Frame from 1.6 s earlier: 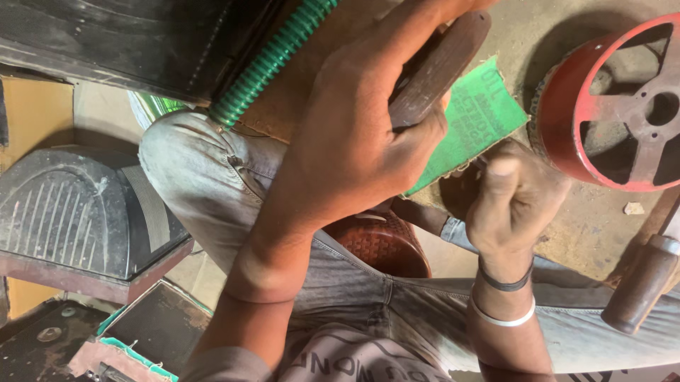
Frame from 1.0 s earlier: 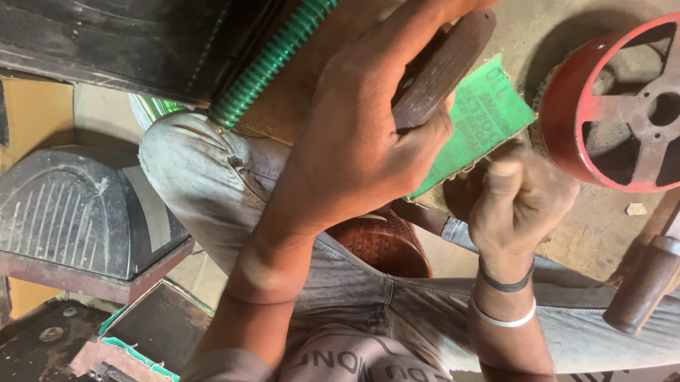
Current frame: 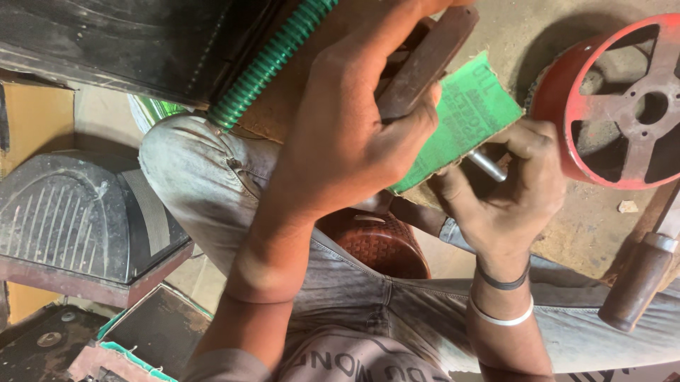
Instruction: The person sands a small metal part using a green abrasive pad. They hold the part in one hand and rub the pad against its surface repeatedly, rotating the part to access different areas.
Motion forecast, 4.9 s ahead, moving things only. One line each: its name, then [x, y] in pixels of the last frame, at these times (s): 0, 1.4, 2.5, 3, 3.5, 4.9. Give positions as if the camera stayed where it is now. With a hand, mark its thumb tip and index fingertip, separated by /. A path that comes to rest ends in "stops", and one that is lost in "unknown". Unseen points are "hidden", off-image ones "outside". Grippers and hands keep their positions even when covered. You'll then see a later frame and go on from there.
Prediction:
left hand: [410, 91]/[447, 3] [415, 96]/[454, 13] [429, 73]/[436, 1] [415, 91]/[446, 10] [425, 93]/outside [429, 100]/[446, 11]
right hand: [442, 164]/[490, 147] [505, 159]/[488, 171] [517, 178]/[483, 185] [485, 162]/[488, 170] [472, 164]/[495, 156] [465, 148]/[495, 152]

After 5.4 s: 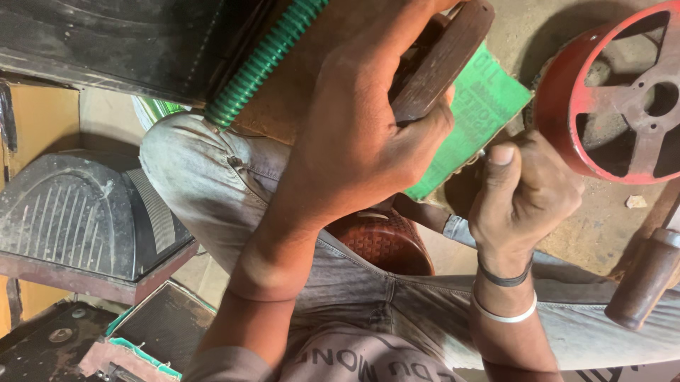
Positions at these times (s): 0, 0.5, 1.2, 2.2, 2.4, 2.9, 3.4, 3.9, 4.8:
green abrasive pad: [472, 119] [467, 122] [527, 181] [519, 162] [519, 162] [527, 156] [510, 111] [462, 125] [463, 114]
round brown metal motor part with shaft: [441, 64] [438, 62] [452, 77] [434, 61] [431, 60] [439, 62] [455, 76] [437, 84] [431, 70]
left hand: [426, 93]/[453, 4] [419, 97]/[447, 4] [478, 106]/[486, 3] [455, 88]/[478, 10] [446, 91]/[471, 7] [482, 69]/outside [508, 130]/[497, 1] [448, 105]/[478, 9] [431, 99]/outside
right hand: [499, 139]/[493, 169] [453, 161]/[520, 131] [503, 216]/[567, 173] [500, 178]/[565, 138] [500, 178]/[565, 138] [509, 166]/[567, 136] [465, 182]/[547, 101] [437, 174]/[525, 92] [466, 147]/[491, 164]

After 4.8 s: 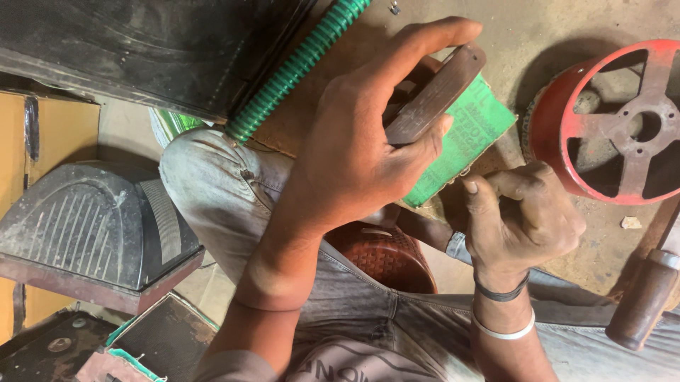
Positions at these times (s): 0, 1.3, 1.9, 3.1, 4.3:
green abrasive pad: [463, 136] [465, 142] [461, 148] [457, 131] [464, 120]
round brown metal motor part with shaft: [436, 98] [443, 99] [442, 101] [430, 88] [437, 75]
left hand: [436, 123]/[463, 39] [433, 120]/[464, 43] [444, 126]/[464, 35] [431, 106]/[456, 22] [434, 103]/[447, 12]
right hand: [467, 166]/[490, 183] [457, 205]/[501, 160] [425, 226]/[483, 138] [489, 169]/[483, 196] [492, 183]/[481, 172]

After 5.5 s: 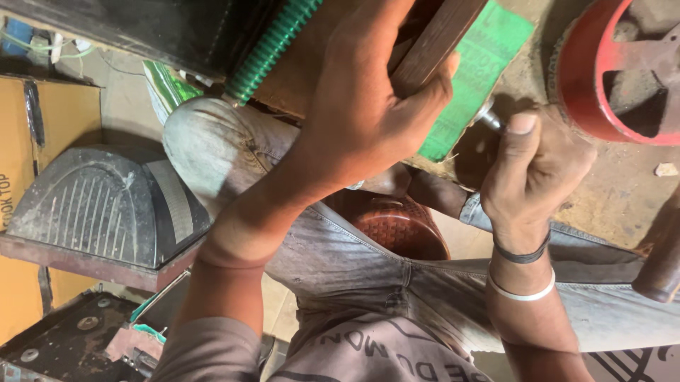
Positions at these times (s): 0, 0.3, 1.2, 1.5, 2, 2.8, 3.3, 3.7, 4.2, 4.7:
green abrasive pad: [476, 74] [453, 68] [491, 74] [482, 97] [469, 130] [483, 49] [482, 52] [467, 56] [476, 55] [445, 52]
round brown metal motor part with shaft: [438, 42] [396, 33] [444, 46] hidden hidden [446, 17] [445, 17] [427, 24] [434, 28] outside
left hand: [453, 59]/[441, 3] [429, 41]/[420, 2] [465, 53]/[444, 55] unknown
right hand: [521, 114]/[515, 152] [505, 119]/[527, 113] [560, 122]/[529, 142] [563, 126]/[535, 125] [555, 128]/[530, 126] [503, 117]/[491, 132] [479, 118]/[499, 118] [489, 109]/[503, 113] [514, 109]/[499, 138] [492, 131]/[530, 118]

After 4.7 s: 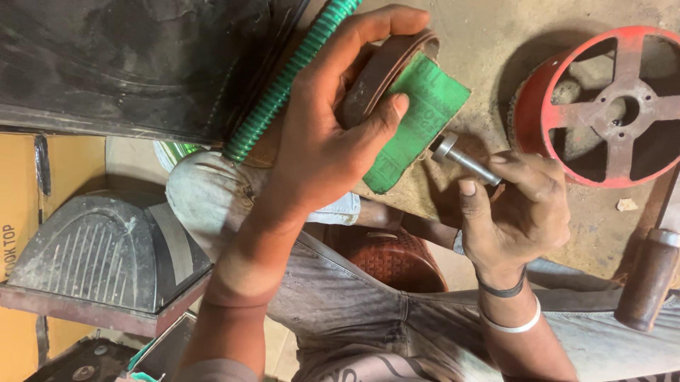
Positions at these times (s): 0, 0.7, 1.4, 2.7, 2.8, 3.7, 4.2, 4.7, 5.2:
green abrasive pad: [419, 121] [436, 134] [426, 124] [435, 133] [438, 137] [510, 143] [502, 147] [476, 189] [492, 144]
round brown metal motor part with shaft: [385, 79] [403, 103] [388, 86] [400, 100] [402, 106] [417, 115] [437, 113] [453, 123] [458, 123]
left hand: [402, 99]/[410, 36] [413, 117]/[429, 56] [401, 107]/[409, 48] [407, 119]/[421, 50] [414, 118]/[427, 54] [446, 133]/[435, 66] [422, 138]/[450, 75] [484, 159]/[475, 90] [484, 151]/[476, 82]
right hand: [467, 177]/[499, 166] [510, 174]/[486, 204] [461, 177]/[502, 155] [475, 174]/[483, 184] [489, 168]/[483, 193] [450, 201]/[529, 152] [469, 208]/[527, 155] [456, 195]/[481, 167] [466, 212]/[480, 172]

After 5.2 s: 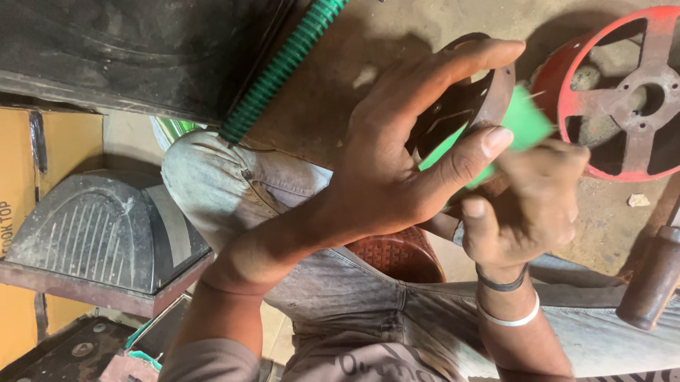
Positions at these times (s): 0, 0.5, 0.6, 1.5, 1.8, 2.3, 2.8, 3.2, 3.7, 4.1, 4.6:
green abrasive pad: [505, 133] [507, 135] [507, 135] [512, 139] [464, 177] [471, 172] [487, 162] [474, 176] [471, 180] [506, 142] [490, 161]
round brown metal motor part with shaft: [472, 108] [450, 95] [450, 95] [464, 107] [447, 102] [452, 113] stops
left hand: [499, 139]/[494, 63] [471, 119]/[468, 42] [476, 115]/[469, 43] [483, 134]/[482, 53] [464, 126]/[486, 41] [452, 144]/[482, 68] [458, 149]/[483, 67] [458, 147]/[482, 69] stops
right hand: [475, 204]/[490, 162] [445, 168]/[478, 146] [450, 164]/[479, 153] [466, 177]/[517, 128] [458, 201]/[471, 151] [472, 201]/[481, 147] [471, 204]/[473, 150] [459, 195]/[472, 149] [460, 195]/[473, 149] [465, 195]/[476, 149] [456, 202]/[470, 158]

